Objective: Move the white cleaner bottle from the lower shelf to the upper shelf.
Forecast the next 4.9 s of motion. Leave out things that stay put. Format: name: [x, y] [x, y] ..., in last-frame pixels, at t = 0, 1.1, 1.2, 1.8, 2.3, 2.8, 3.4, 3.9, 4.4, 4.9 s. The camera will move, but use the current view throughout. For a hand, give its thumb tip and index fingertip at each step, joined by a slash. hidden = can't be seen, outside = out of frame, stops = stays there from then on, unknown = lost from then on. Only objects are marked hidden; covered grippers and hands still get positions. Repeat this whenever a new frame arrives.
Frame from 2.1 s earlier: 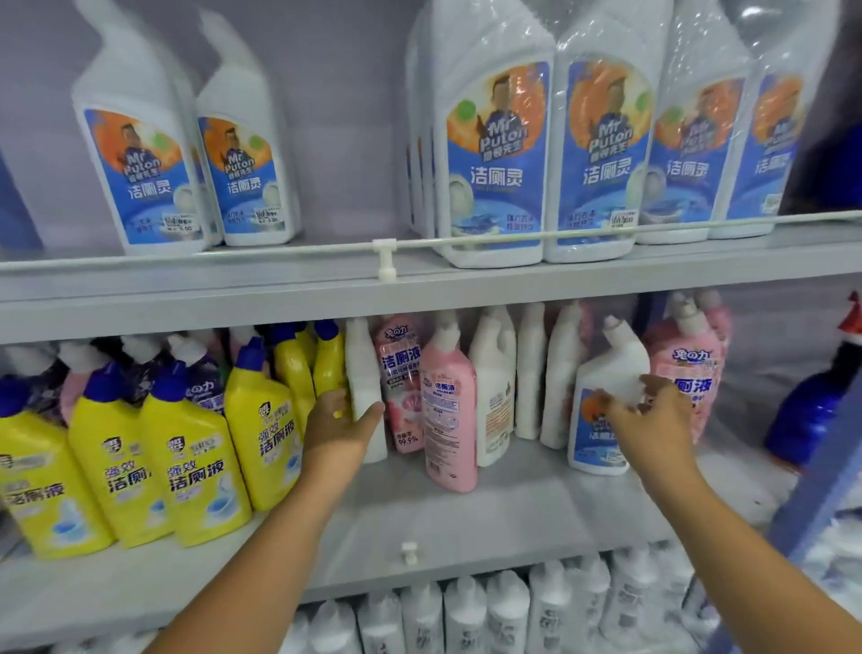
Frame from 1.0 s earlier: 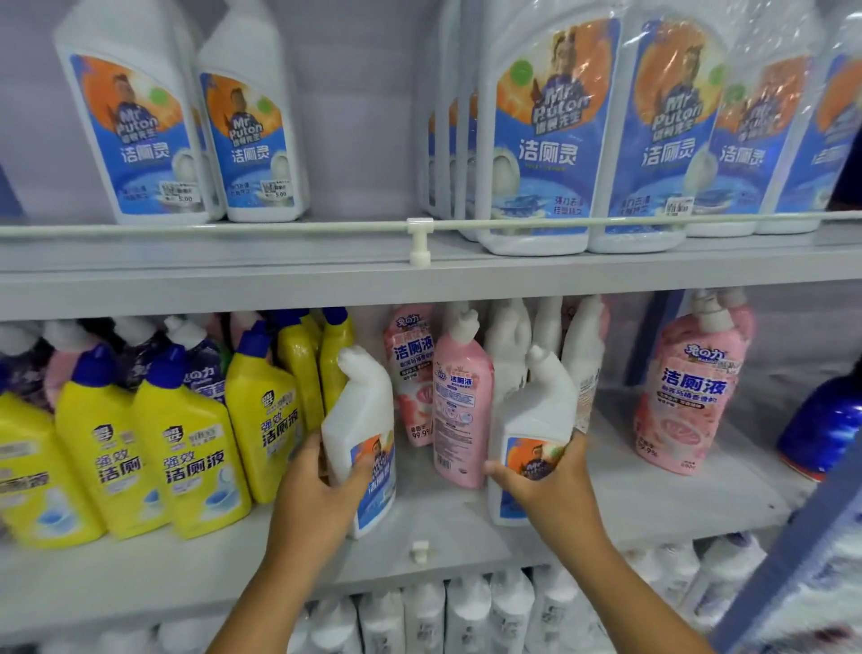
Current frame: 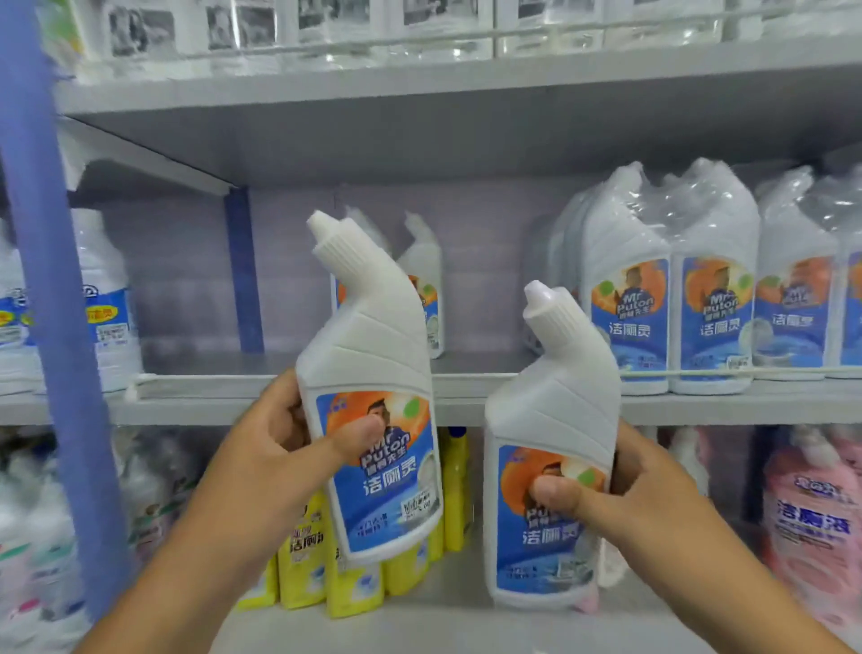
white angled-neck cleaner bottle: [373, 405] [343, 303] [344, 302] [359, 303] [357, 302] [359, 301] [357, 300] [367, 288] stops
white angled-neck cleaner bottle: [552, 456] [426, 299] [425, 299] [421, 299] [422, 299] [422, 296] [423, 296] [412, 295] stops
left hand: [376, 436]/[371, 386] [342, 310]/[330, 298] [343, 314]/[326, 296] [356, 309]/[339, 295] [353, 311]/[337, 296] [351, 311]/[336, 300] [341, 284]/[336, 285] [386, 305]/[359, 298] [601, 544]/[560, 518] [602, 523]/[543, 474]
right hand: [532, 499]/[534, 431] [406, 299]/[417, 292] [409, 311]/[416, 302] [418, 321]/[421, 320] [420, 321]/[424, 323] [426, 321]/[431, 319] [418, 294]/[437, 295] [523, 309]/[533, 299] [771, 543]/[769, 522] [686, 515]/[707, 511]

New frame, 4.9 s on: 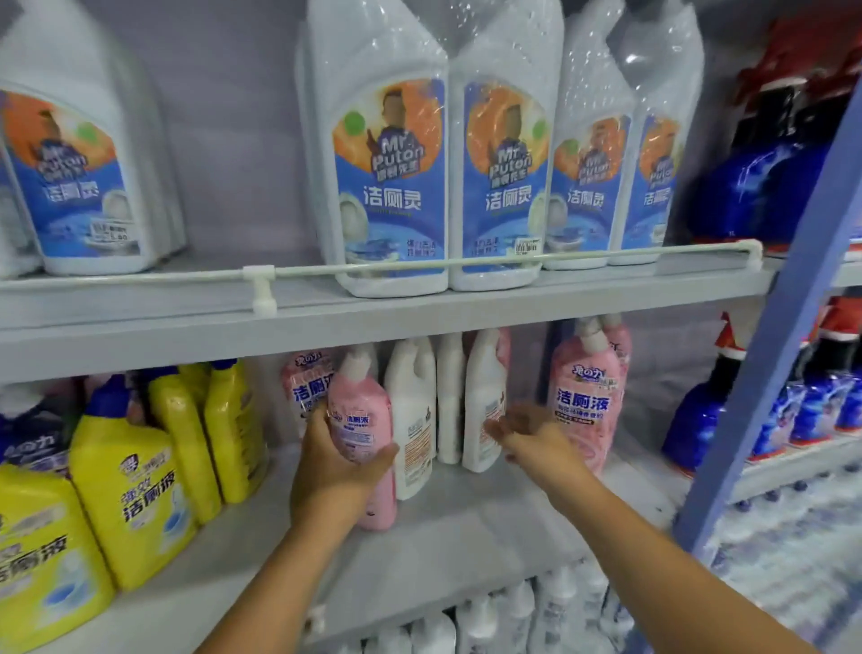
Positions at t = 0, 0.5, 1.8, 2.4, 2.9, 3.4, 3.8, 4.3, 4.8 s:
white angled-neck cleaner bottle: [411, 418] [411, 418] [235, 520] hidden outside outside outside outside outside
white angled-neck cleaner bottle: [483, 401] [483, 405] [397, 501] outside [31, 124] [35, 123] [47, 134] [65, 140] outside
pink cleaner bottle: [361, 438] [297, 430] stops
left hand: [397, 447]/[335, 401] [392, 442]/[357, 425] [324, 637]/[250, 491] unknown
right hand: [480, 422]/[501, 411] [454, 420]/[492, 390] [394, 599]/[369, 481] outside outside/[32, 91] outside outside outside outside

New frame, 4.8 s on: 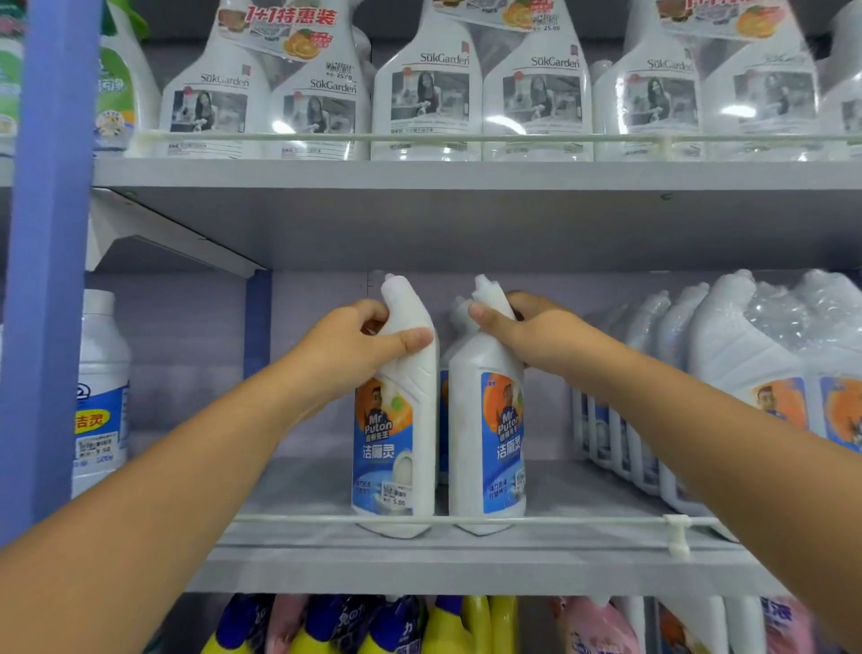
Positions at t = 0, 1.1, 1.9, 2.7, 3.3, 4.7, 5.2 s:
white angled-neck cleaner bottle: [396, 411] [405, 406] [404, 404] [413, 407] stops
white angled-neck cleaner bottle: [486, 410] [479, 402] [479, 399] [465, 398] stops
white angled-neck cleaner bottle: hidden hidden hidden [633, 627] [633, 627] outside outside
left hand: [426, 328]/[407, 321] [419, 398]/[409, 336] [392, 417]/[381, 419] [528, 528]/[494, 473] outside/[689, 645] outside outside
right hand: [470, 305]/[481, 320] [467, 355]/[478, 327] [478, 411]/[488, 403] [650, 472]/[640, 446] outside outside outside

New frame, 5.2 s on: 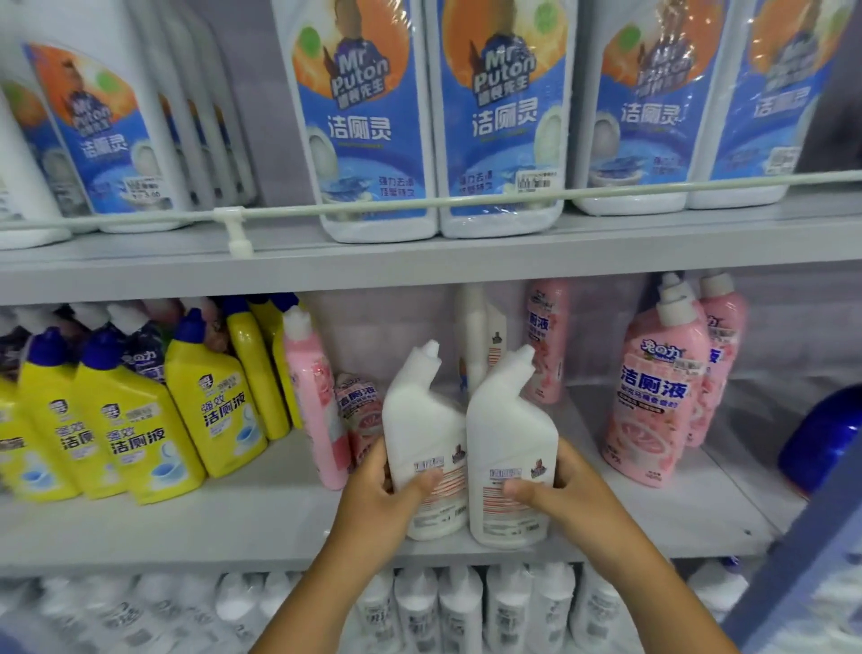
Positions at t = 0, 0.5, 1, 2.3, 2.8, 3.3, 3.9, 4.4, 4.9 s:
white angled-neck cleaner bottle: [426, 445] [261, 465] outside [43, 68] [59, 93] [61, 90] [51, 94] [75, 97] [1, 77]
white angled-neck cleaner bottle: [510, 449] [398, 453] outside [180, 69] [190, 85] [229, 94] [224, 90] [200, 88] [131, 79]
left hand: [437, 472]/[422, 433] [258, 504]/[261, 455] outside [32, 52]/[31, 50] outside outside outside outside outside
right hand: [503, 488]/[511, 444] [380, 505]/[396, 446] outside/[20, 410] [118, 56]/[192, 69] outside outside outside outside outside

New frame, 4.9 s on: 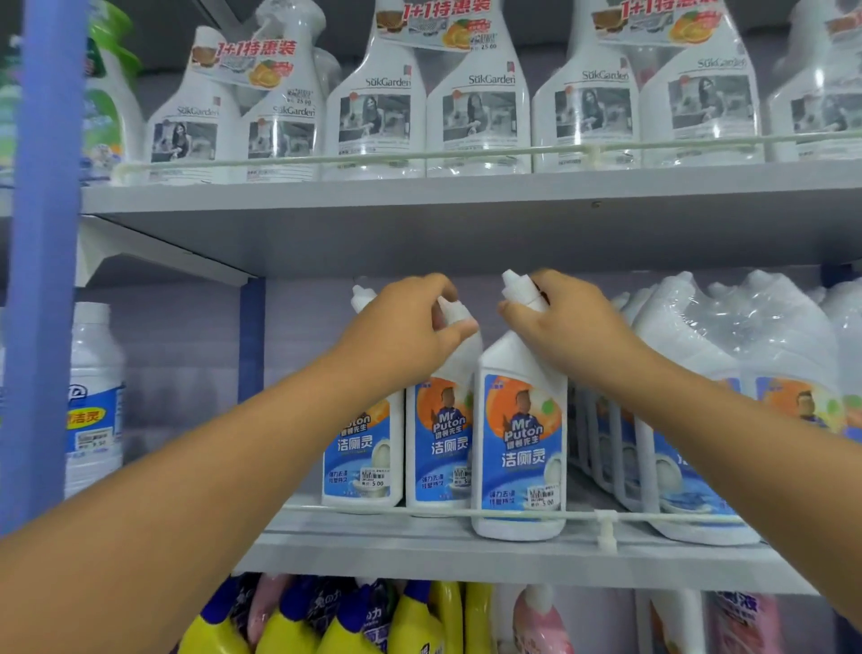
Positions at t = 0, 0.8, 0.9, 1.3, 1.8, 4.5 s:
white angled-neck cleaner bottle: [444, 409] [356, 381] [348, 388] [326, 411] [339, 411] [353, 420]
white angled-neck cleaner bottle: [520, 411] [446, 404] [445, 404] [443, 404] [440, 405] [446, 412]
left hand: [475, 317]/[455, 294] [364, 337]/[382, 302] [350, 350]/[368, 311] [343, 416]/[336, 357] [341, 428]/[329, 369] [329, 331]/[370, 374]
right hand: [502, 296]/[516, 301] [444, 342]/[467, 308] [436, 366]/[471, 320] [430, 402]/[455, 380] [427, 403]/[451, 390] [485, 323]/[438, 358]

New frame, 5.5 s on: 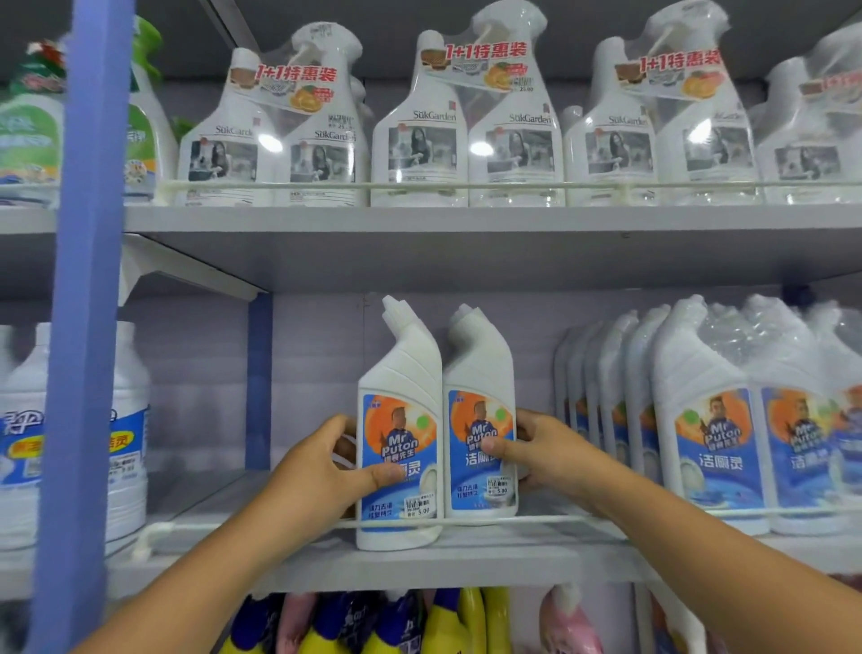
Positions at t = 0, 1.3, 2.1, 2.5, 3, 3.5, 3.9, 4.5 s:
white angled-neck cleaner bottle: [480, 418] [474, 395] stops
white angled-neck cleaner bottle: [676, 620] [676, 620] [667, 643] [638, 651] outside outside [761, 644] [578, 397]
white angled-neck cleaner bottle: hidden [814, 643] [701, 627] [680, 626] outside outside outside [707, 383]
left hand: [408, 469]/[379, 439] outside [688, 637]/[650, 611] outside/[630, 632] outside outside outside/[782, 632] [615, 411]/[591, 396]
right hand: [478, 442]/[479, 433] outside [689, 612]/[688, 609] [656, 604]/[668, 601] outside outside outside [729, 403]/[712, 382]

